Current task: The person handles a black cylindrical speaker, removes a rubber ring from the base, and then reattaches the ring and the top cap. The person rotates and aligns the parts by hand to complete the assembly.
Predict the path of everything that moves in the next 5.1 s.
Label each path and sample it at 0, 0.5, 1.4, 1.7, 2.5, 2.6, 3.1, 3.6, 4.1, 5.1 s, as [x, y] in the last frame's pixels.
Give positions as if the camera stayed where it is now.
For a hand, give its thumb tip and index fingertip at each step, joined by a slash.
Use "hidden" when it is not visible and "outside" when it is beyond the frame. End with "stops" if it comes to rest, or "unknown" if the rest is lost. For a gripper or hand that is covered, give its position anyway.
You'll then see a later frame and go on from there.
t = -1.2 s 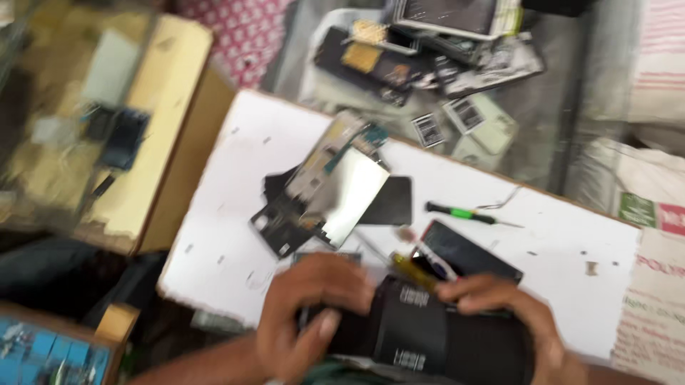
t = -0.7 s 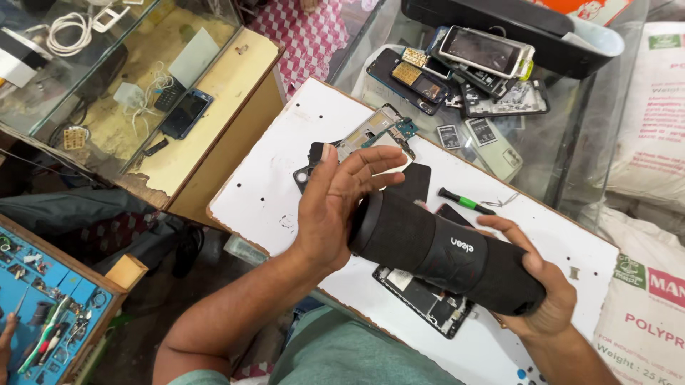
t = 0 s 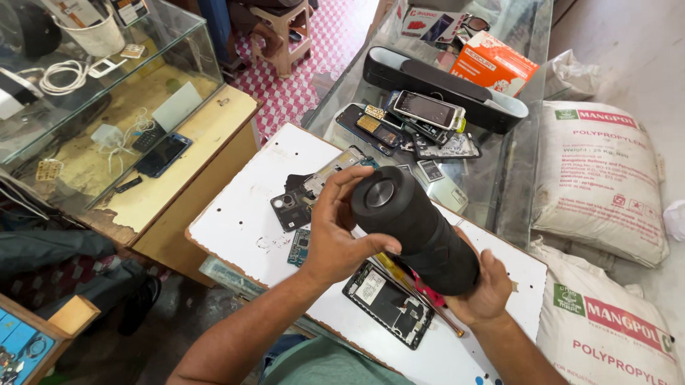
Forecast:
black cylindrical speaker: [417, 232] [424, 228] [427, 236] [443, 235] [447, 280] [447, 284] [445, 294] [454, 275] [421, 266] [436, 266]
left hand: [398, 249]/[371, 168] [416, 232]/[402, 158] [419, 214]/[416, 162] [448, 244]/[427, 126] [433, 319]/[460, 194] [430, 315]/[462, 210] [444, 340]/[487, 203] [460, 317]/[488, 188] [469, 286]/[476, 170] [377, 183]/[406, 208]
right hand: [493, 249]/[441, 228] [476, 241]/[415, 246] [491, 254]/[419, 261] [489, 252]/[412, 266] [453, 333]/[468, 219] [453, 329]/[466, 225] [453, 352]/[480, 243] [472, 330]/[475, 222] [490, 295]/[469, 197] [498, 306]/[474, 260]

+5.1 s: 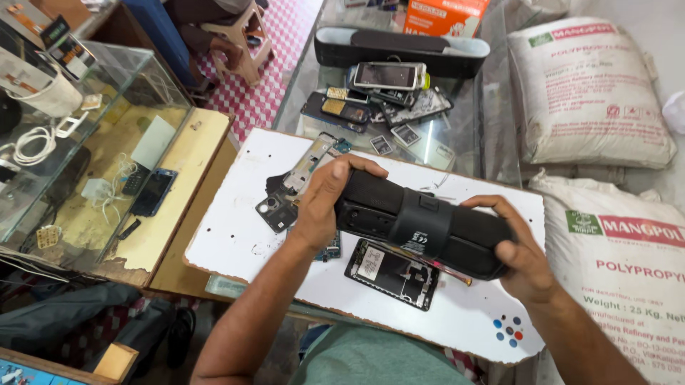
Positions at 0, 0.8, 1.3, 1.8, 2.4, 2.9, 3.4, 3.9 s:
black cylindrical speaker: [424, 225] [441, 282] [458, 372] [412, 274] [430, 237] [410, 219] [403, 270] [322, 289]
left hand: [340, 161]/[379, 177] [368, 217]/[380, 246] [376, 357]/[355, 367] [324, 217]/[355, 237] [344, 203]/[371, 180] [377, 219]/[354, 170] [351, 297]/[342, 227] [257, 286]/[272, 244]
right hand: [494, 247]/[464, 209] [540, 284]/[498, 268] outside [510, 289]/[474, 276] [488, 198]/[450, 211] [474, 269]/[474, 194] [504, 287]/[450, 255] [445, 268]/[432, 216]

